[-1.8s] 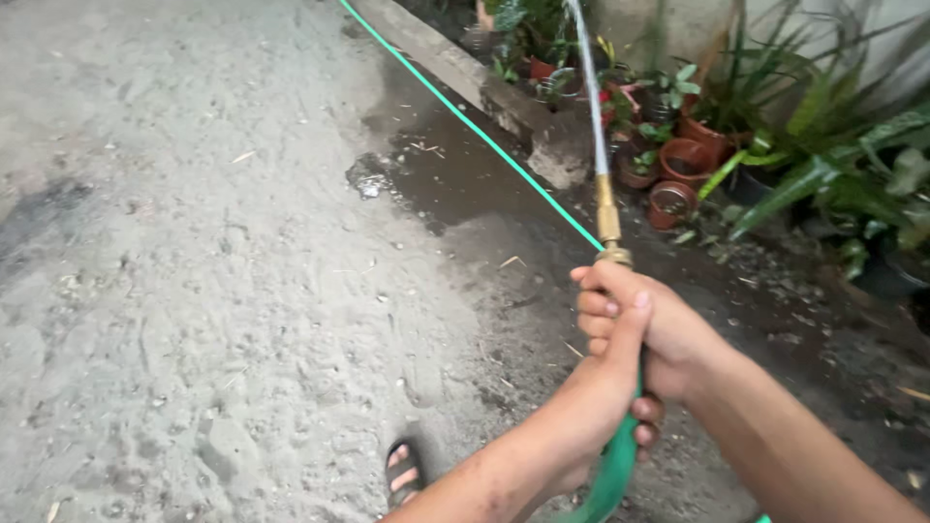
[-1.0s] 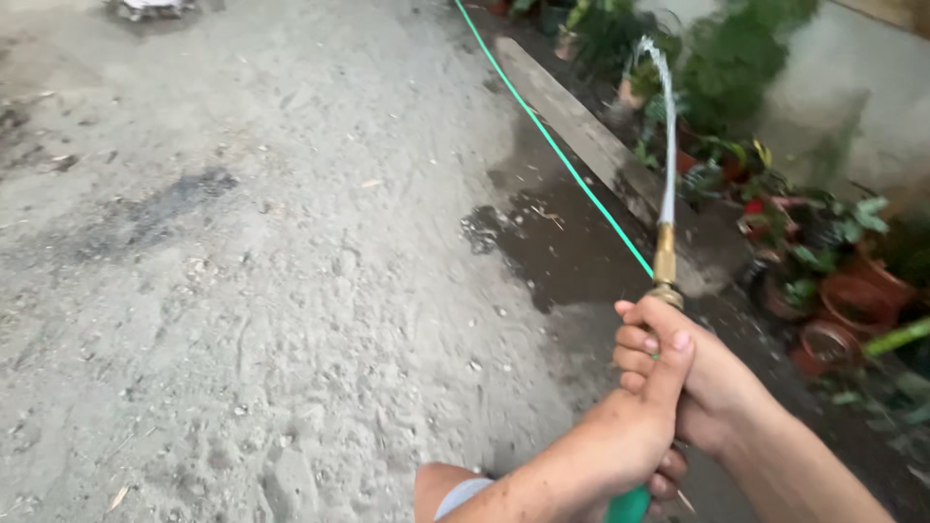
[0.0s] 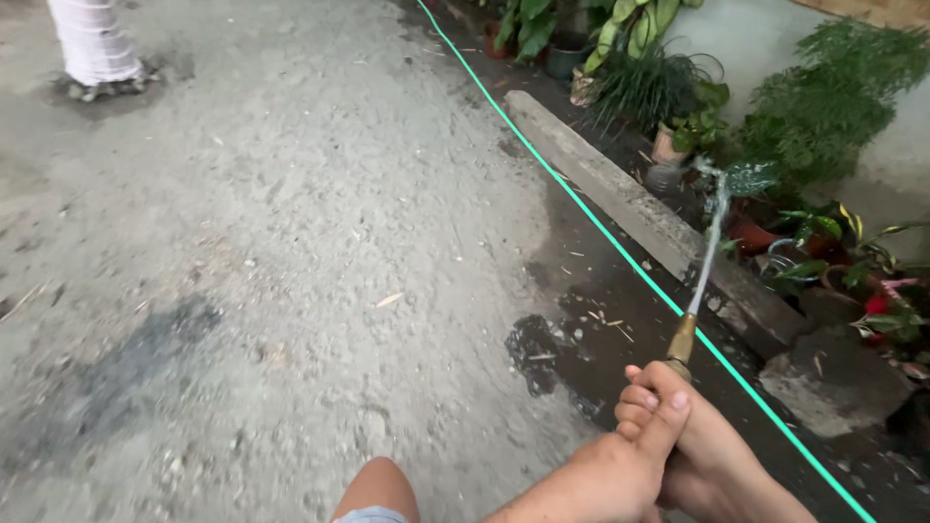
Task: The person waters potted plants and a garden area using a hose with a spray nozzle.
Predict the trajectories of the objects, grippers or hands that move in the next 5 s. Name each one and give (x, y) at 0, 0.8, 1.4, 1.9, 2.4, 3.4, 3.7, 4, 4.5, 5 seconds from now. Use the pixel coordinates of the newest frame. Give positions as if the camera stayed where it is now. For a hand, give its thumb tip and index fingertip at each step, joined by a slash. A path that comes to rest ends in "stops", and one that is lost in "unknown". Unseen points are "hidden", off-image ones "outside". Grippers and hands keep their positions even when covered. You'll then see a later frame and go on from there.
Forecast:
green garden hose with brass spray nozzle: (679, 354) (580, 174) (542, 121) (519, 109) (520, 94) (527, 106) (529, 105) (530, 106) (531, 107) (534, 119)
left hand: (681, 400)/(653, 490) (557, 176)/(541, 248) (527, 123)/(498, 156) (504, 109)/(484, 138) (501, 99)/(476, 124) (512, 109)/(490, 139) (514, 111)/(493, 142) (515, 111)/(500, 146) (517, 111)/(489, 134) (520, 117)/(488, 141)
right hand: (639, 376)/(628, 375) (562, 201)/(562, 207) (528, 144)/(526, 150) (507, 126)/(502, 132) (502, 111)/(501, 116) (510, 119)/(509, 125) (511, 115)/(511, 121) (513, 115)/(511, 122) (517, 120)/(514, 129) (522, 136)/(519, 140)

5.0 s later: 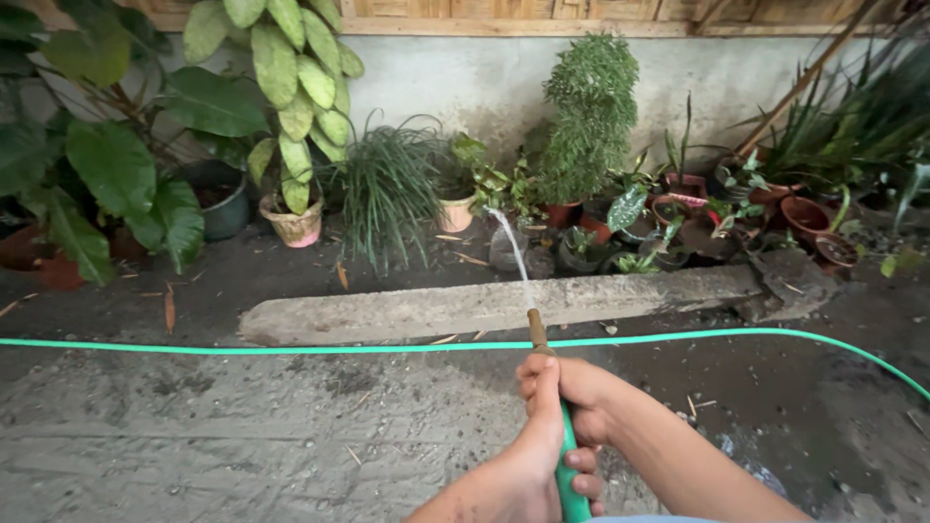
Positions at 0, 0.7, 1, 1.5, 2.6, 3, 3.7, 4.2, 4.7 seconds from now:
green garden hose with brass spray nozzle: (539, 340) (539, 342) (532, 341) (531, 347) (454, 336) (443, 333) (450, 333) stops
left hand: (546, 362)/(574, 445) (541, 366)/(578, 450) (534, 365)/(574, 447) (537, 374)/(569, 449) (465, 365)/(513, 428) (457, 363)/(505, 422) (460, 362)/(507, 418) (461, 363)/(514, 400) (461, 361)/(518, 415)
right hand: (518, 366)/(531, 378) (517, 374)/(529, 383) (509, 372)/(521, 379) (510, 379)/(524, 391) (445, 374)/(475, 381) (436, 370)/(445, 382) (440, 372)/(470, 376) stops

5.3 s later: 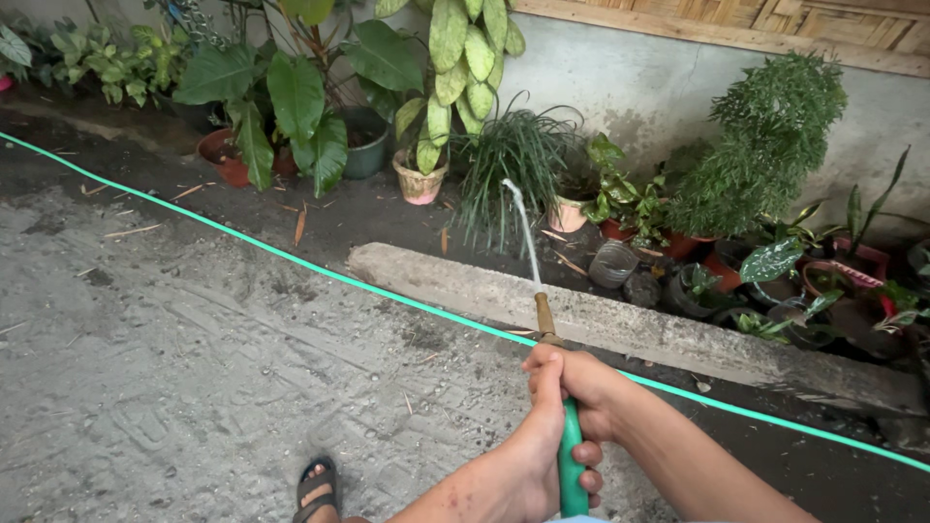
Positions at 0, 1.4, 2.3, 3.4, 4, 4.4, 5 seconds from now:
green garden hose with brass spray nozzle: (546, 328) (485, 314) (487, 314) (487, 321) (488, 320) (492, 318) (496, 320)
left hand: (548, 354)/(593, 425) (494, 347)/(551, 397) (492, 345)/(551, 400) (494, 350)/(548, 405) (494, 349)/(550, 406) (497, 347)/(552, 402) (503, 349)/(560, 405)
right hand: (526, 360)/(550, 373) (472, 350)/(488, 366) (474, 348)/(485, 366) (475, 355)/(496, 371) (477, 354)/(492, 370) (479, 353)/(495, 369) (488, 353)/(482, 364)

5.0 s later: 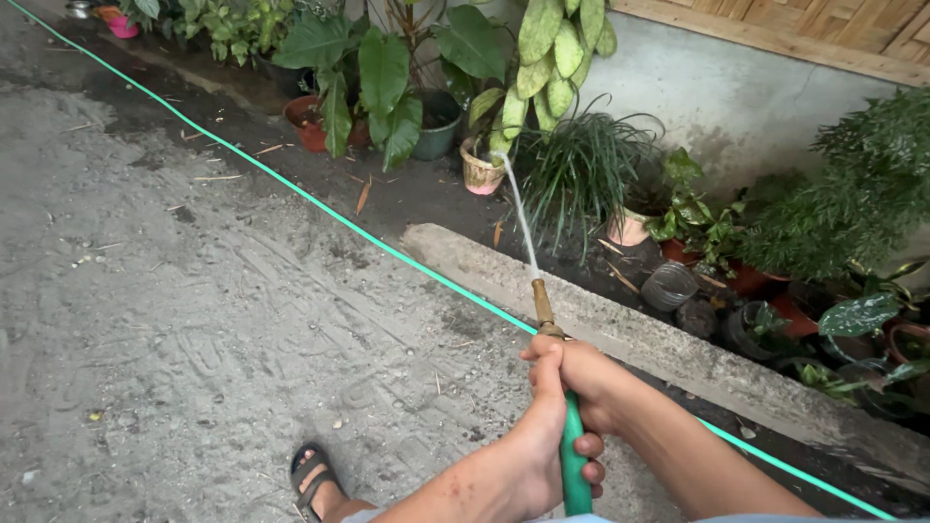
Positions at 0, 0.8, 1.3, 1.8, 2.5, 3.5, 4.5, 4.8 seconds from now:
green garden hose with brass spray nozzle: (545, 318) (544, 318) (543, 318) (537, 307) (530, 304) stops
left hand: (548, 348)/(596, 416) (545, 348)/(590, 419) (546, 347)/(589, 417) (546, 348)/(595, 416) (536, 344)/(587, 417) (534, 345)/(589, 414) (507, 349)/(566, 399) (510, 357)/(561, 401)
right hand: (530, 349)/(522, 359) (526, 351)/(518, 361) (526, 351)/(518, 361) (525, 340)/(510, 349) (518, 345)/(518, 359) stops

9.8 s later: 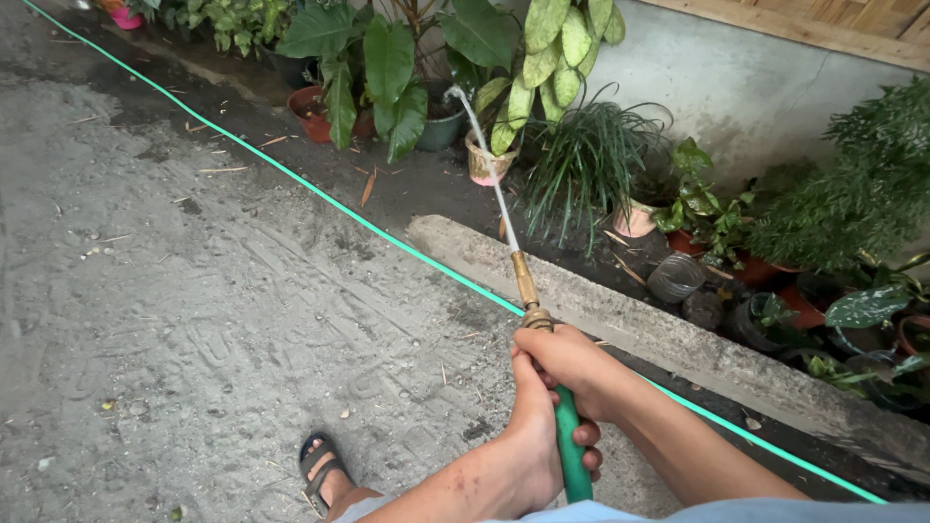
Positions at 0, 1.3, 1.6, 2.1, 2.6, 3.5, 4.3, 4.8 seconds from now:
left hand: (514, 347)/(574, 398) (515, 346)/(573, 396) (515, 344)/(572, 396) (504, 315)/(534, 362) (543, 306)/(557, 337) (541, 327)/(545, 361) (538, 334)/(531, 375) (531, 328)/(528, 371)
right hand: (518, 340)/(517, 359) (520, 337)/(519, 357) (518, 339)/(520, 360) (521, 342)/(530, 352) (527, 338)/(525, 354) (520, 352)/(512, 362) (517, 352)/(507, 365) (510, 351)/(497, 362)

